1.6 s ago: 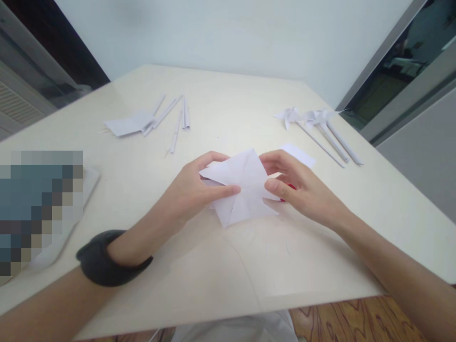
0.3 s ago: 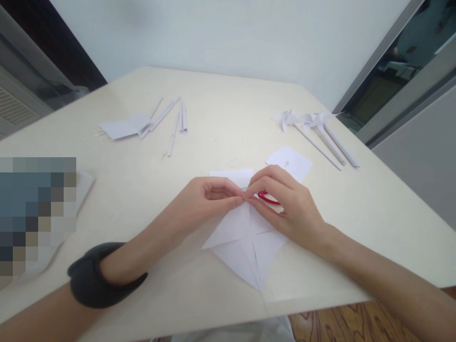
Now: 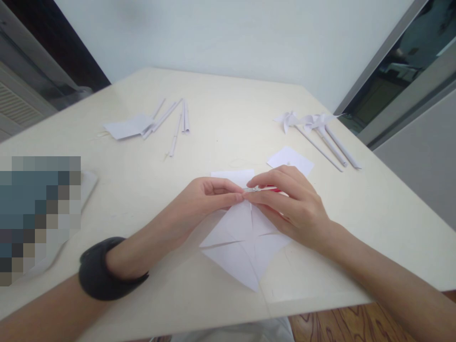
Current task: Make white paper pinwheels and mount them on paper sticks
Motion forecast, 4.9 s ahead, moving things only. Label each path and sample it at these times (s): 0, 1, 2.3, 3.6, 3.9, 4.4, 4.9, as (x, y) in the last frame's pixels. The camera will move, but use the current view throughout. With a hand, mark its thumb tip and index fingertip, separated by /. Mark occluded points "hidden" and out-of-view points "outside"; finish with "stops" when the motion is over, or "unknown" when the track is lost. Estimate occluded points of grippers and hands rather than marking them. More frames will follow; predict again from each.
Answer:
white paper square with diagonal cuts: (251, 237) (252, 239) (248, 233) (248, 261) (247, 260) (241, 269) (247, 255)
left hand: (245, 196)/(247, 200) (248, 200)/(246, 208) (246, 198)/(247, 203) (255, 212)/(254, 219) (256, 212)/(255, 219) (251, 207)/(253, 213) (249, 202)/(251, 209)
right hand: (261, 198)/(248, 201) (255, 198)/(253, 201) (255, 199)/(258, 201) (259, 213)/(257, 217) (260, 214)/(259, 218) (259, 208)/(256, 208) (259, 202)/(258, 203)

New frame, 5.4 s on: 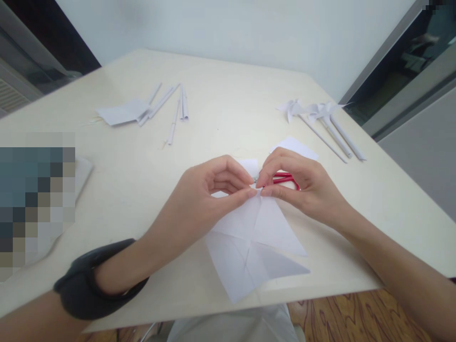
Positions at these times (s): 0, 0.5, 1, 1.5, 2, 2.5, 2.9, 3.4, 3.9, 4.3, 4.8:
white paper square with diagonal cuts: (251, 241) (249, 236) (243, 231) (238, 227) (234, 205) (239, 201) (251, 222) (246, 229) (243, 223) (250, 220) (250, 225)
left hand: (257, 189)/(253, 189) (255, 191)/(241, 185) (261, 199)/(257, 200) (257, 196)/(253, 202) (238, 173)/(234, 178) (229, 170)/(229, 162) (253, 196)/(254, 198) (256, 191)/(254, 195) (252, 184)/(250, 195) (254, 185)/(252, 193) (255, 190)/(252, 198)
right hand: (262, 193)/(263, 191) (262, 192)/(264, 194) (262, 191)/(263, 198) (260, 189)/(262, 192) (269, 185)/(264, 170) (271, 186)/(269, 192) (266, 190)/(260, 192) (258, 189)/(257, 187) (266, 188)/(258, 194) (270, 186)/(257, 195) (257, 188)/(258, 189)

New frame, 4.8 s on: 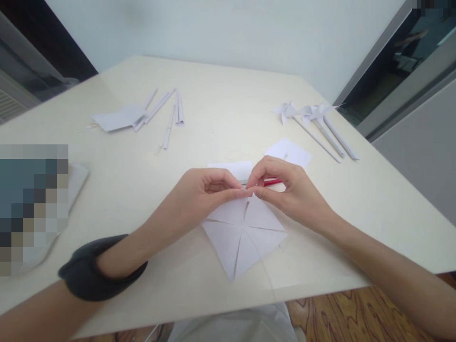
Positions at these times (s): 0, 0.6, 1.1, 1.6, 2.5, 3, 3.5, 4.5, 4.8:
left hand: (247, 191)/(244, 200) (247, 194)/(245, 200) (250, 195)/(247, 203) (245, 197)/(245, 203) (247, 195)/(243, 199) (249, 194)/(244, 198) (248, 197)/(241, 195) (246, 198)/(234, 190) (249, 199)/(236, 193)
right hand: (249, 190)/(251, 191) (250, 189)/(252, 193) (254, 194)/(255, 198) (252, 190)/(253, 197) (252, 189)/(251, 197) (252, 188)/(252, 196) (250, 194)/(252, 198) (247, 197)/(251, 199) (248, 197)/(256, 201)

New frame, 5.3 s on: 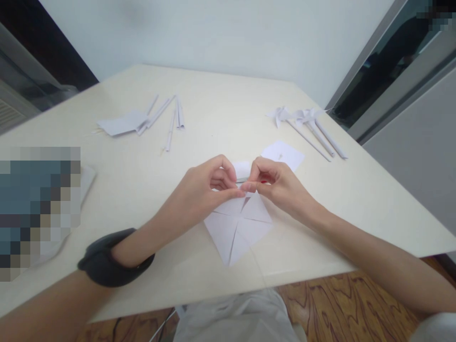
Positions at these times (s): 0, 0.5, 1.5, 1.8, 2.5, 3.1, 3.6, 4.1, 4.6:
white paper square with diagonal cuts: (239, 218) (241, 222) (231, 235) (232, 237) (233, 223) (237, 227) (236, 221) (237, 220) (238, 225)
left hand: (248, 190)/(235, 184) (244, 189)/(239, 185) (248, 199)/(243, 200) (247, 200)/(243, 203) (243, 188)/(245, 193) (243, 186)/(247, 188) (242, 191)/(246, 192) (240, 191)/(244, 187) (244, 189)/(245, 195)
right hand: (243, 186)/(256, 190) (251, 182)/(251, 181) (260, 193)/(250, 200) (262, 193)/(250, 204) (253, 192)/(249, 188) (254, 186)/(251, 185) (253, 185)/(253, 185) (250, 181)/(252, 184) (253, 189)/(252, 184)

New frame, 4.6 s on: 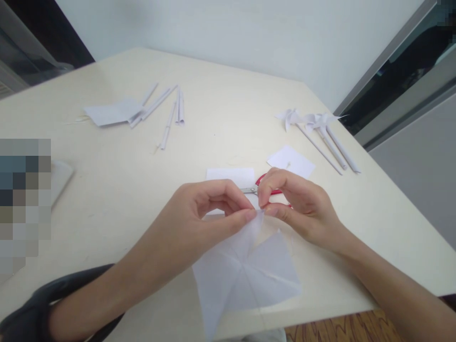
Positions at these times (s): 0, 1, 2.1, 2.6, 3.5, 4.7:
white paper square with diagonal cuts: (244, 263) (248, 224) (261, 239) (249, 241) (253, 251) (245, 250)
left hand: (253, 212)/(254, 221) (248, 218)/(255, 200) (246, 207)/(249, 210) (246, 203)/(247, 206) (249, 202)/(251, 214) (251, 207)/(248, 184)
right hand: (264, 212)/(264, 209) (274, 180)/(265, 192) (261, 201)/(262, 205) (257, 209)/(258, 211) (263, 202)/(260, 210) (255, 203)/(257, 208)

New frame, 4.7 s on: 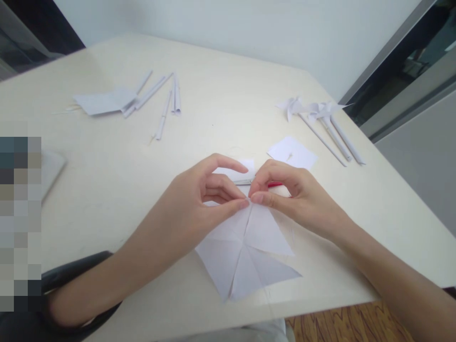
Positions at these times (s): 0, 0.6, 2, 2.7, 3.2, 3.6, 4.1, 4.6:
white paper square with diagonal cuts: (244, 243) (237, 237) (237, 263) (241, 245) (238, 249) (238, 254) (235, 254) (229, 200)
left hand: (250, 199)/(248, 175) (248, 203)/(244, 197) (255, 214)/(252, 214) (249, 201)/(253, 205) (256, 211)/(253, 201) (265, 217)/(262, 211) (264, 220)/(256, 223) (229, 174)/(220, 171)
right hand: (254, 194)/(257, 200) (256, 202)/(256, 206) (264, 207)/(259, 213) (258, 198)/(258, 196) (258, 204)/(259, 202) (259, 215)/(263, 214) (259, 221)/(265, 218) (264, 191)/(264, 180)

